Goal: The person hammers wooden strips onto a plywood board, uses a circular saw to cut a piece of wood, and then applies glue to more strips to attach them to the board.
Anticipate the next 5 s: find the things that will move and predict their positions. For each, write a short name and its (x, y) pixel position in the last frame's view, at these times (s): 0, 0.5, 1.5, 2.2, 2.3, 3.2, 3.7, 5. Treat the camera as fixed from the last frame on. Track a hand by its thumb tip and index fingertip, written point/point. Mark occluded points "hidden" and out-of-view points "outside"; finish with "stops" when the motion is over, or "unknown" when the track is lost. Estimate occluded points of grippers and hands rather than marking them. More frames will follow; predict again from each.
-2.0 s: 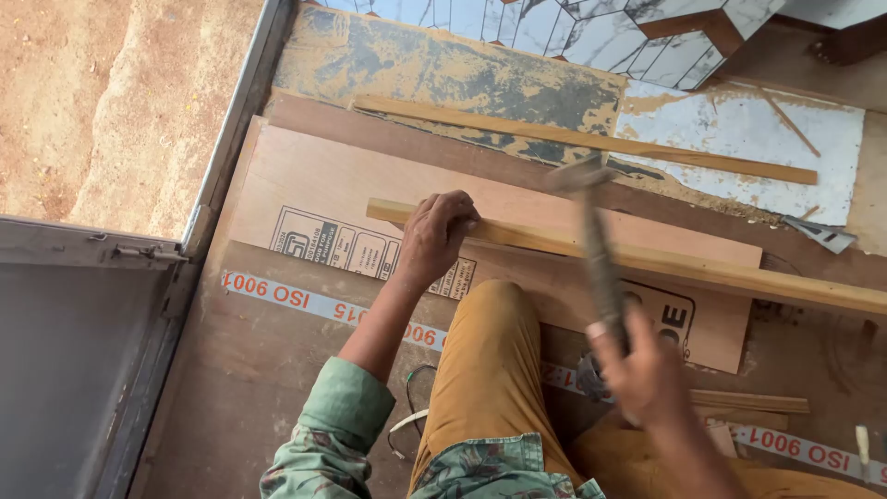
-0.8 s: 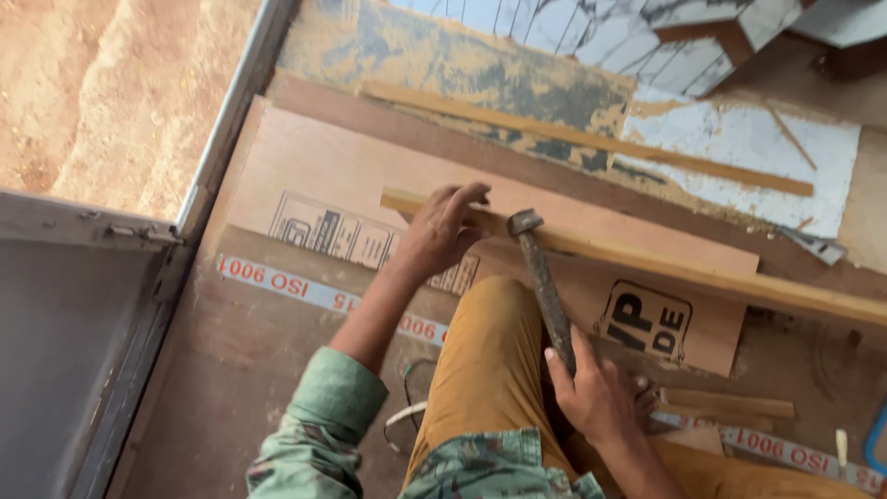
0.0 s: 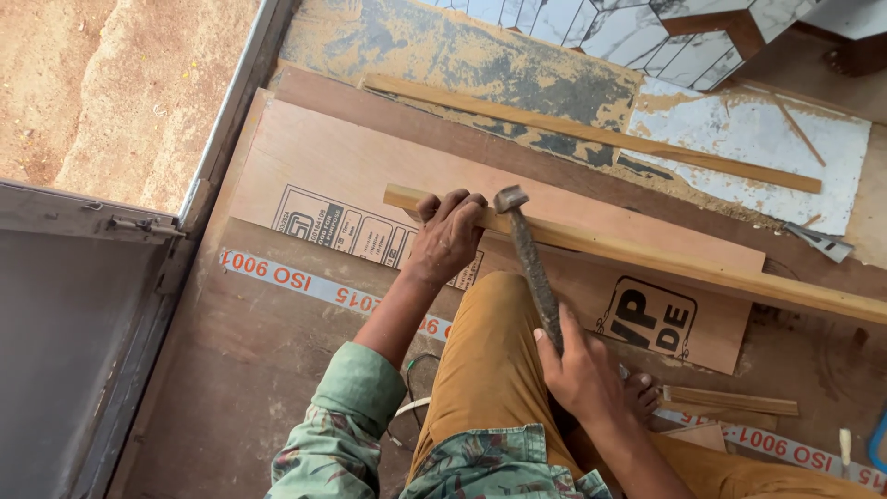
hammer with wooden handle: (531, 266) (546, 259) (531, 261) (527, 262) (531, 258) (721, 211) (719, 221) (717, 222)
plywood board edged with a long wooden strip: (635, 256) (635, 255) (634, 257) (638, 254) (637, 255) (647, 262) (654, 268) (682, 268)
left hand: (480, 225)/(478, 208) (473, 221)/(476, 213) (473, 219)/(477, 220) (472, 223)/(476, 222) (471, 221)/(475, 221) (581, 275)/(616, 243) (521, 237)/(561, 214) (418, 210)/(411, 160)
right hand: (541, 337)/(560, 306) (541, 333)/(562, 297) (535, 326)/(557, 296) (535, 322)/(555, 291) (535, 326)/(555, 292) (686, 255)/(693, 237) (691, 259)/(692, 243) (693, 257)/(698, 243)

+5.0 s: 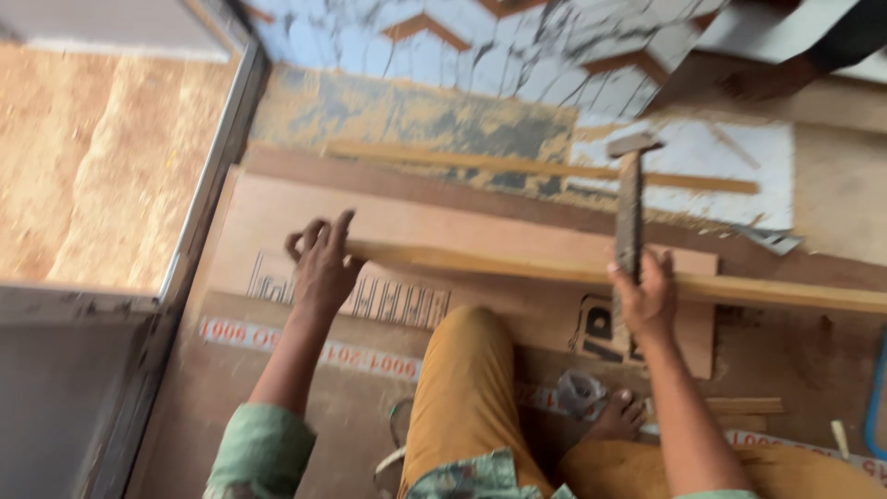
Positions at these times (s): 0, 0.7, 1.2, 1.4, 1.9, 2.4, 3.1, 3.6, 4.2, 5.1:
hammer with wooden handle: (629, 229) (633, 226) (633, 221) (630, 212) (625, 228) (630, 205) (635, 207) (625, 218) (478, 247) (405, 272)
plywood board edged with a long wooden strip: (603, 274) (669, 282) (668, 278) (678, 270) (694, 286) (693, 262) (679, 262) (596, 259) (550, 263) (530, 268)
left hand: (362, 254)/(346, 210) (361, 253)/(374, 212) (353, 258)/(371, 232) (498, 347)/(517, 337) (605, 387)/(616, 376) (594, 395)/(588, 386) (598, 390)/(590, 376) (375, 234)/(380, 221) (359, 243)/(342, 227) (357, 245)/(342, 231)
right hand: (614, 264)/(619, 249) (615, 263)/(618, 248) (618, 262)/(622, 247) (613, 249)/(619, 238) (617, 265)/(626, 243) (618, 243)/(625, 225) (623, 246)/(622, 239) (612, 250)/(610, 240) (497, 304)/(499, 279) (443, 326)/(442, 280)

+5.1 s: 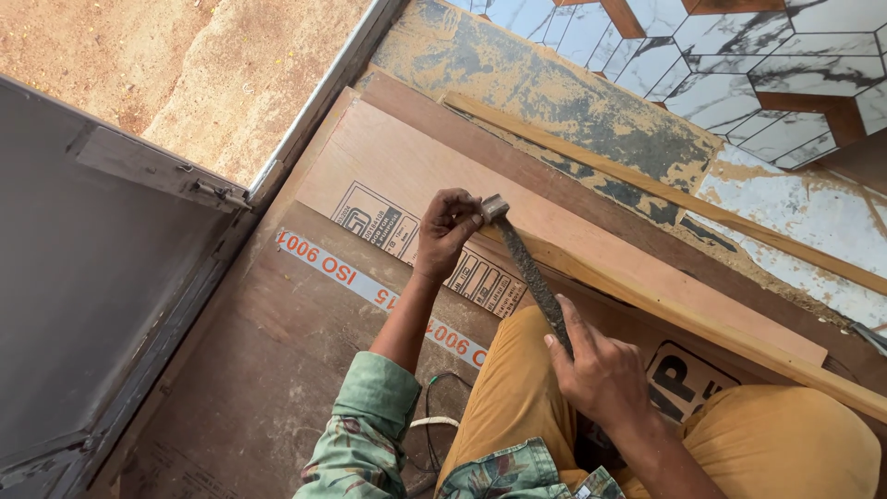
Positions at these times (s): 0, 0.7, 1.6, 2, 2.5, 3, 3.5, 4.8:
hammer with wooden handle: (527, 270) (524, 268) (527, 268) (528, 270) (538, 264) (524, 271) (527, 272) (560, 275)
plywood board edged with a long wooden strip: (665, 316) (661, 312) (652, 305) (655, 305) (655, 306) (650, 304) (645, 306) (694, 324)
right hand: (549, 342)/(564, 294) (551, 336)/(561, 295) (550, 337)/(563, 291) (552, 340)/(562, 296) (554, 334)/(570, 289) (548, 335)/(562, 295) (554, 345)/(565, 297) (576, 333)/(591, 291)

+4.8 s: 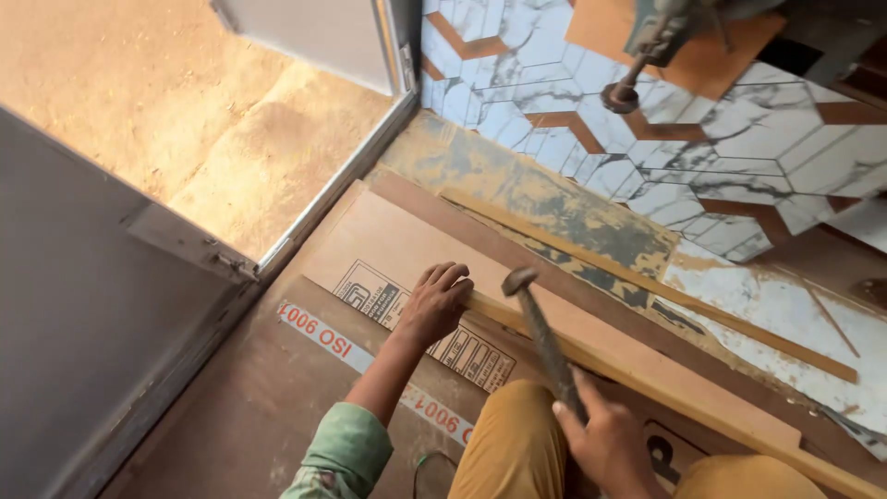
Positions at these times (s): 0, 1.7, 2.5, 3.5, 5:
hammer with wooden handle: (545, 344) hidden hidden outside outside
plywood board edged with a long wooden strip: (665, 398) (736, 435) (559, 313) (720, 385) (578, 348)
left hand: (465, 298)/(471, 284) (686, 419)/(704, 404) (520, 300)/(560, 293) (769, 421)/(810, 394) (609, 305)/(610, 285)
right hand: (559, 401)/(572, 362) outside outside outside outside

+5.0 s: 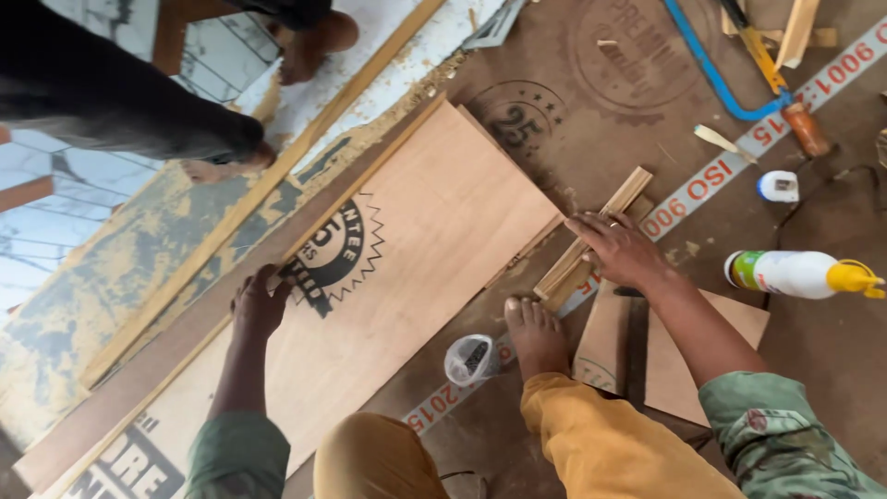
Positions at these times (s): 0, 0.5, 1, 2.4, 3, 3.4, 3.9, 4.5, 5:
plywood board edged with a long wooden strip: (333, 326) (322, 309) (331, 314) (313, 303) (311, 312) (319, 343) (333, 337) (289, 351) (281, 365)
short wooden strip: (593, 233) (603, 243) (604, 216) (319, 349) stops
short wooden strip: (571, 281) (571, 281) (571, 281) (583, 236) (625, 199) (631, 204) (502, 198) (479, 199) (487, 210)
left hand: (290, 282)/(273, 266) (267, 256)/(261, 258) (278, 251)/(276, 243) (485, 226)/(487, 195) (493, 248)/(504, 221) (487, 266)/(498, 232) (411, 183)/(404, 155) (443, 190)/(441, 132) (439, 188)/(446, 160)
right hand: (586, 255)/(572, 219) (603, 245)/(601, 211) (619, 221)/(613, 198) (597, 255)/(594, 227) (622, 203)/(621, 205) (638, 209)/(634, 201) (519, 238)/(509, 199) (493, 235)/(490, 204) (498, 236)/(494, 209)

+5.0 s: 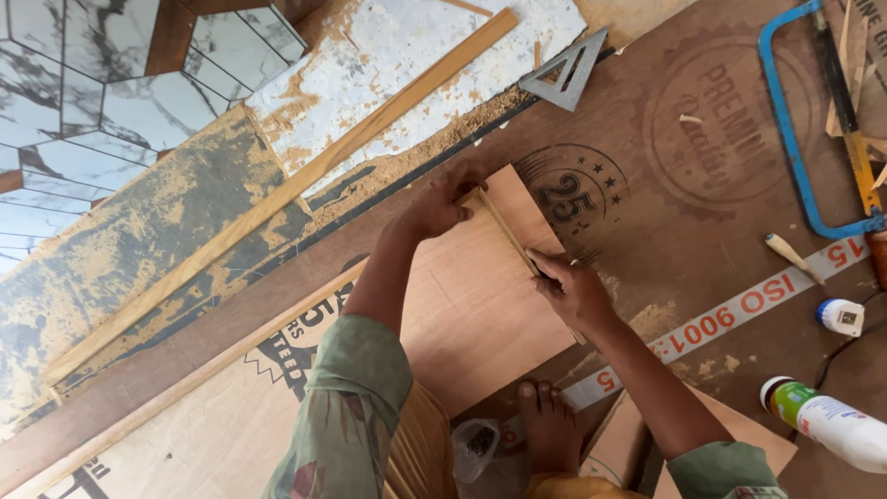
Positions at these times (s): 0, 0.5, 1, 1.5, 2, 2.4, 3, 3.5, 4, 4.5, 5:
plywood board edged with a long wooden strip: (291, 395) (303, 377) (334, 354) (367, 308) (382, 280) (381, 293) (368, 345) stops
short wooden strip: (524, 255) (540, 259) (544, 258) (543, 240) (531, 233) (532, 226) (563, 236) (534, 248) (571, 269) (571, 269) (537, 251)
white glue bottle with yellow cap: (834, 424) (834, 424) (834, 424) (834, 424) (834, 424) (834, 424) (834, 424) (829, 416) (754, 370) (747, 368) (753, 358)
left hand: (471, 216)/(482, 188) (482, 219)/(496, 164) (505, 191)/(496, 156) (516, 200)/(478, 141) (493, 207)/(485, 147) (467, 196)/(476, 157) (530, 268)/(544, 245) (563, 295)/(563, 280) (709, 434)/(706, 374) (720, 419)/(718, 349) (563, 257)/(545, 228)
right hand: (531, 279)/(530, 249) (546, 275)/(541, 238) (542, 257)/(537, 218) (547, 266)/(541, 227) (551, 286)/(552, 265) (548, 278)/(548, 257) (622, 296)/(631, 279) (872, 453)/(804, 405) (787, 383)/(764, 358) (784, 374)/(743, 342) (786, 354)/(737, 354)

